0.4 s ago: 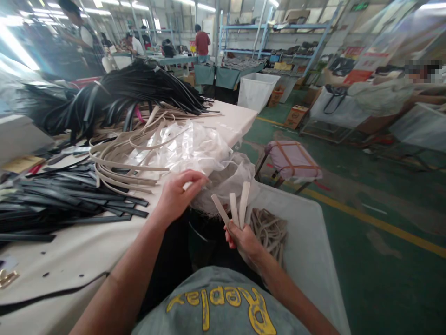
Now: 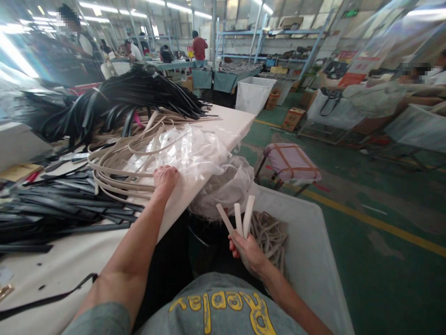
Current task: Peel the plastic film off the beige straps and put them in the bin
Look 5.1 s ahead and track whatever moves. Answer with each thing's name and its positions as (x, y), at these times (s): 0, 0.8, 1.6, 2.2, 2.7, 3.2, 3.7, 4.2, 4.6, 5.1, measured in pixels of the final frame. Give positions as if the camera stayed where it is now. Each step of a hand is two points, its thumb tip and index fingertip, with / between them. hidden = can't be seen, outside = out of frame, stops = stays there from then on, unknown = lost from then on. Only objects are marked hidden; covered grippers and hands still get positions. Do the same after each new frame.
beige strap: (226, 221) (191, 207) (200, 205) (232, 255) (231, 245) (237, 266) (226, 266) (238, 263) (228, 258) (216, 246)
small bunch of beige straps: (244, 218) (214, 200) (223, 191) (259, 245) (249, 237) (246, 236) (227, 245) (246, 249) (236, 233) (216, 233)
clear plastic sleeve: (174, 170) (192, 216) (211, 233) (207, 206) (207, 208) (214, 234) (197, 249) (208, 246) (203, 246) (203, 237)
left hand: (178, 173)/(177, 173) (185, 220)/(185, 220) (215, 257)/(214, 258) (214, 224)/(215, 227) (217, 230)/(217, 231) (235, 260)/(236, 267) (220, 263)/(219, 268) (233, 259)/(233, 263) (220, 252)/(219, 256) (221, 250)/(220, 254)
right hand: (233, 229)/(229, 239) (201, 219)/(194, 225) (211, 216)/(208, 220) (247, 269)/(250, 279) (244, 260)/(245, 273) (241, 259)/(237, 253) (236, 268)/(226, 253) (252, 268)/(242, 250) (236, 262)/(228, 245) (231, 255)/(224, 239)

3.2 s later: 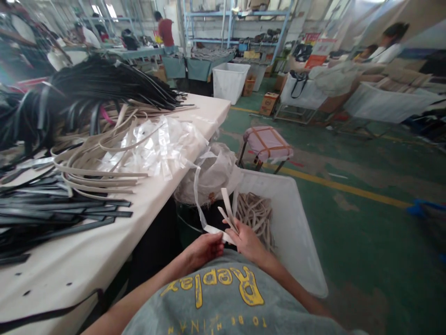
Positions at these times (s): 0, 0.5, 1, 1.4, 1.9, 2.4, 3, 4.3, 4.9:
beige strap: (223, 235) (213, 237) (223, 231) (214, 230) (203, 222) (212, 225) (214, 224) (253, 253) (234, 211)
small bunch of beige straps: (229, 209) (212, 220) (228, 219) (218, 207) (201, 211) (221, 208) (221, 203) (355, 244) (257, 165)
clear plastic sleeve: (201, 214) (186, 229) (195, 224) (191, 225) (190, 217) (197, 219) (198, 218) (238, 240) (230, 227)
left hand: (221, 232)/(222, 237) (208, 236)/(208, 240) (219, 230)/(218, 233) (207, 227)/(206, 230) (208, 225)/(206, 228) (206, 222)/(203, 224) (207, 221)/(204, 223) (203, 203)/(208, 200) (233, 224)/(234, 229)
right hand: (226, 229)/(222, 225) (221, 236)/(212, 226) (234, 233)/(225, 220) (220, 230)/(212, 219) (216, 226)/(209, 215) (221, 228)/(216, 218) (220, 226)/(215, 215) (338, 253)/(327, 264) (240, 184)/(233, 188)

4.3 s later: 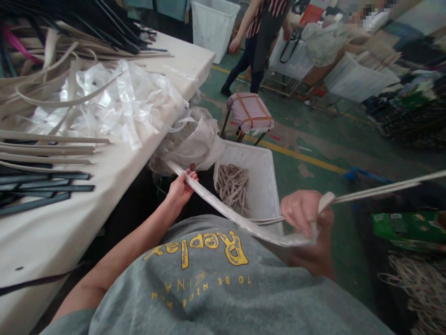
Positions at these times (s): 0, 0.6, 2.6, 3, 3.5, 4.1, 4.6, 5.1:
beige strap: (233, 216) (217, 179) hidden hidden hidden hidden hidden hidden
small bunch of beige straps: (326, 201) (244, 130) (220, 151) (205, 164) (166, 152) (172, 138) (171, 147) (197, 159)
clear plastic sleeve: (220, 206) (212, 194) hidden hidden hidden hidden hidden hidden
clear plastic sleeve: hidden hidden hidden (130, 134) (135, 157) (158, 144) (165, 170) (182, 177)
left hand: (184, 174)/(189, 170) (215, 192)/(216, 196) (147, 157)/(144, 160) (142, 148)/(142, 150) (130, 175)/(135, 175) (88, 173)/(94, 164) (157, 178)/(160, 180) (188, 181)/(187, 185)
right hand: (312, 210)/(297, 219) (224, 151)/(216, 156) (217, 162)/(211, 172) (205, 170)/(197, 182) (157, 165)/(156, 180) (161, 158)/(164, 164) (162, 171)/(168, 178) (199, 175)/(197, 185)

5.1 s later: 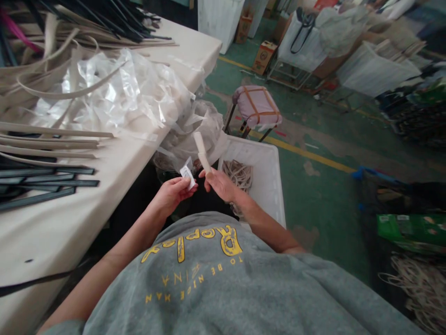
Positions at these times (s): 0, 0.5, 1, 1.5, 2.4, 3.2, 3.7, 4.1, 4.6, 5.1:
small bunch of beige straps: (203, 155) (206, 182) (196, 188) (195, 187) (196, 189) (213, 213) (220, 212) (205, 203) (203, 200) (207, 201)
clear plastic sleeve: (187, 174) (182, 174) (176, 170) (175, 170) (181, 176) (176, 205) (179, 201) (173, 198) stops
left hand: (194, 178)/(192, 182) (183, 171)/(185, 176) (176, 169)/(179, 173) (178, 170)/(179, 173) (186, 181)/(186, 183) (180, 208)/(182, 215) (189, 204)/(188, 207) (189, 203)/(190, 204) (188, 200)/(188, 201) (188, 198)/(188, 200)
right hand: (205, 173)/(202, 182) (207, 194)/(209, 206) (202, 200)/(210, 216) (201, 199)/(208, 212) (194, 201)/(197, 199) (231, 217)/(242, 222) (244, 221)/(267, 229) (212, 202)/(223, 210) stops

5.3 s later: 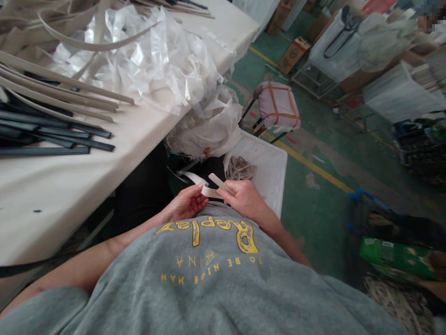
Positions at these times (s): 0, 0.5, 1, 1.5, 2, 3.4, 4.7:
small bunch of beige straps: (215, 192) (220, 193) (223, 188) (217, 187) (233, 189) (210, 176) (220, 179)
clear plastic sleeve: (193, 177) (197, 184) (195, 177) (196, 178) (196, 176) (191, 173) (202, 170)
left hand: (203, 184)/(203, 186) (201, 186)/(203, 186) (205, 184)/(205, 185) (205, 182)/(206, 184) (205, 180)/(203, 183) (209, 178)/(206, 181) (208, 174)/(205, 176)
right hand: (223, 190)/(230, 200) (226, 191)/(234, 201) (231, 188)/(241, 198) (225, 185)/(231, 195) (249, 190)/(266, 203) (216, 179)/(224, 188) (225, 179)/(226, 188)

